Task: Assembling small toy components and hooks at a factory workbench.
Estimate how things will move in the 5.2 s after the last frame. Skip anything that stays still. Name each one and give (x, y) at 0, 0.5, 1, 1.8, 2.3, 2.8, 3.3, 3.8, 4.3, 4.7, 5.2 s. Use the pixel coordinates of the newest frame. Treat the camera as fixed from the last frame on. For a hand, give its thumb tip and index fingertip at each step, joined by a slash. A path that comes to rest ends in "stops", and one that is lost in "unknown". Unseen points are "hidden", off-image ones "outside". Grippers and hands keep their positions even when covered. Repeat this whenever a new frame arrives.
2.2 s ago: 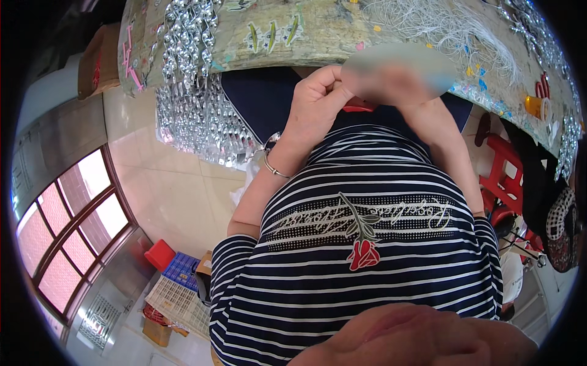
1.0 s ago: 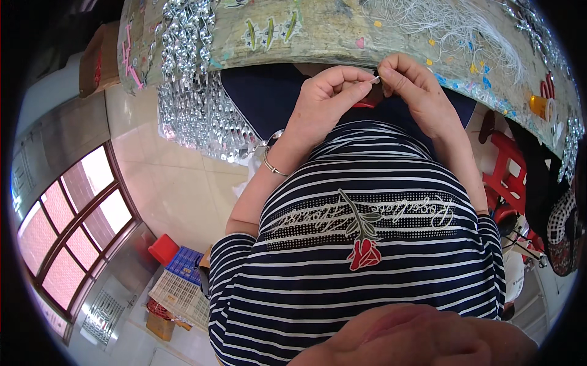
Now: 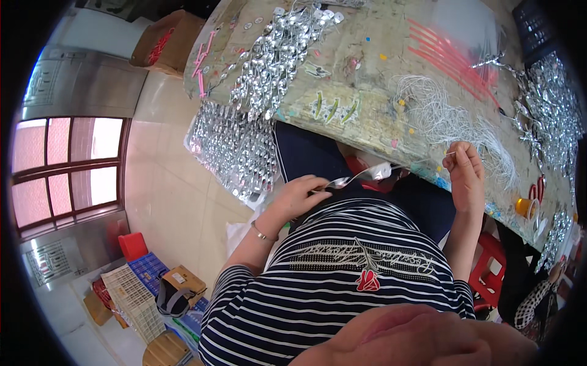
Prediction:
silver twisted metal strip: (349, 180) (262, 74) hidden hidden hidden hidden hidden hidden hidden hidden hidden
silver twisted metal strip: (493, 62) (493, 62) (493, 62) (493, 62) (493, 62) (491, 60) (376, 111) (374, 129) (379, 161) (375, 150) (388, 167)
thin white string: hidden hidden hidden hidden hidden hidden hidden hidden hidden (409, 151) (400, 181)
left hand: (328, 196)/(330, 183) (258, 100)/(256, 90) (265, 68)/(262, 59) (267, 64)/(240, 48) (262, 67)/(244, 54) (292, 116)/(293, 105) (377, 88)/(356, 56) (361, 150)/(363, 131) (366, 176)/(369, 165) (375, 165)/(377, 156) (387, 182)/(394, 178)
right hand: (461, 148)/(454, 150) (439, 149)/(433, 144) (430, 161)/(428, 157) (428, 164)/(426, 158) (477, 69)/(482, 72) (482, 72)/(479, 78) (363, 176)/(364, 178) (458, 94)/(461, 91) (487, 89)/(482, 87) (422, 152)/(421, 155) (415, 173)/(412, 174)

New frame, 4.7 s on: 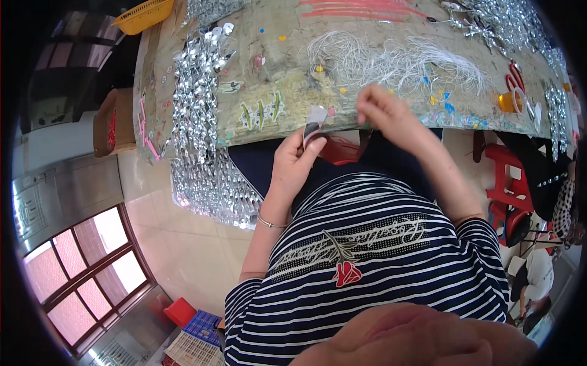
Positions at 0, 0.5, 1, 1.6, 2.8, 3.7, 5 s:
silver twisted metal strip: (311, 130) (330, 139) (294, 132) (324, 133) (326, 134) (321, 135) (325, 139)
thin white string: (347, 112) (352, 146) (348, 125) (338, 141) (343, 126) stops
left hand: (321, 143)/(321, 132) (340, 152)/(346, 145) (308, 143)/(312, 142) (332, 148)/(334, 145) (334, 149)/(332, 129) (327, 151)/(327, 132) (330, 156)/(330, 137)
right hand: (361, 105)/(362, 108) (361, 130)/(361, 132) (389, 109)/(387, 112) (344, 146)/(341, 143) (354, 126)/(352, 121) (360, 122)/(358, 120) (354, 124)/(353, 121)

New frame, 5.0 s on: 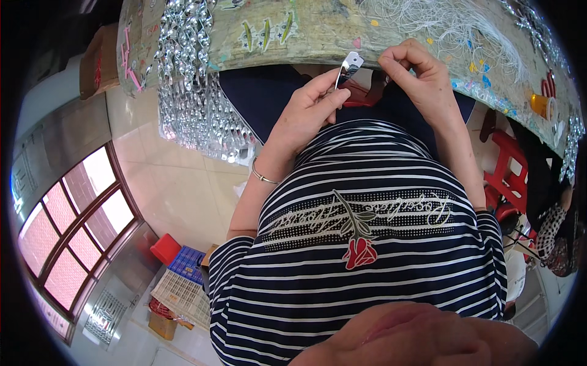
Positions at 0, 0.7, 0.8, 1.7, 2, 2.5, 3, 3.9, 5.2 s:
silver twisted metal strip: (346, 73) (344, 71) (344, 71) (344, 74) (344, 75) (346, 77) (346, 78) (340, 74) (359, 92)
thin white string: (371, 62) (361, 75) (362, 73) (367, 66) (368, 66) (371, 60) (370, 61) (362, 75) (358, 73)
left hand: (349, 94)/(350, 72) (347, 92)/(348, 69) (347, 92)/(348, 70) (343, 93)/(347, 76) (342, 92)/(348, 77) (343, 96)/(350, 83) (345, 97)/(349, 81) (339, 94)/(342, 76) (351, 107)/(358, 85)
right hand: (385, 63)/(384, 60) (374, 81)/(372, 76) (375, 80)/(373, 75) (381, 70)/(382, 64) (383, 67)/(383, 60) (383, 58)/(383, 53) (383, 59)/(382, 54) (377, 81)/(376, 78) (362, 82)/(361, 75)

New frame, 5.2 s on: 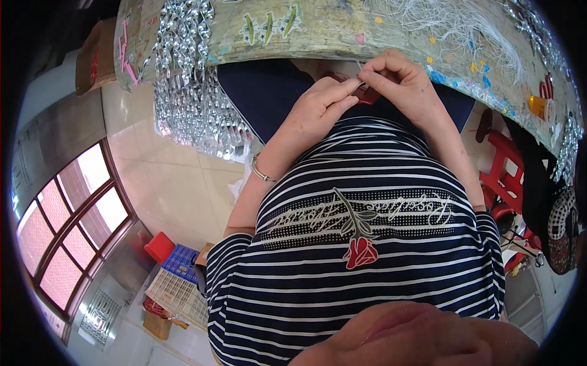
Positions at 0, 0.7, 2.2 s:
left hand: (353, 103)/(360, 81) (363, 88)/(369, 83) (354, 85)/(359, 85)
right hand: (365, 78)/(364, 71) (362, 71)/(355, 70) (387, 65)/(384, 64)

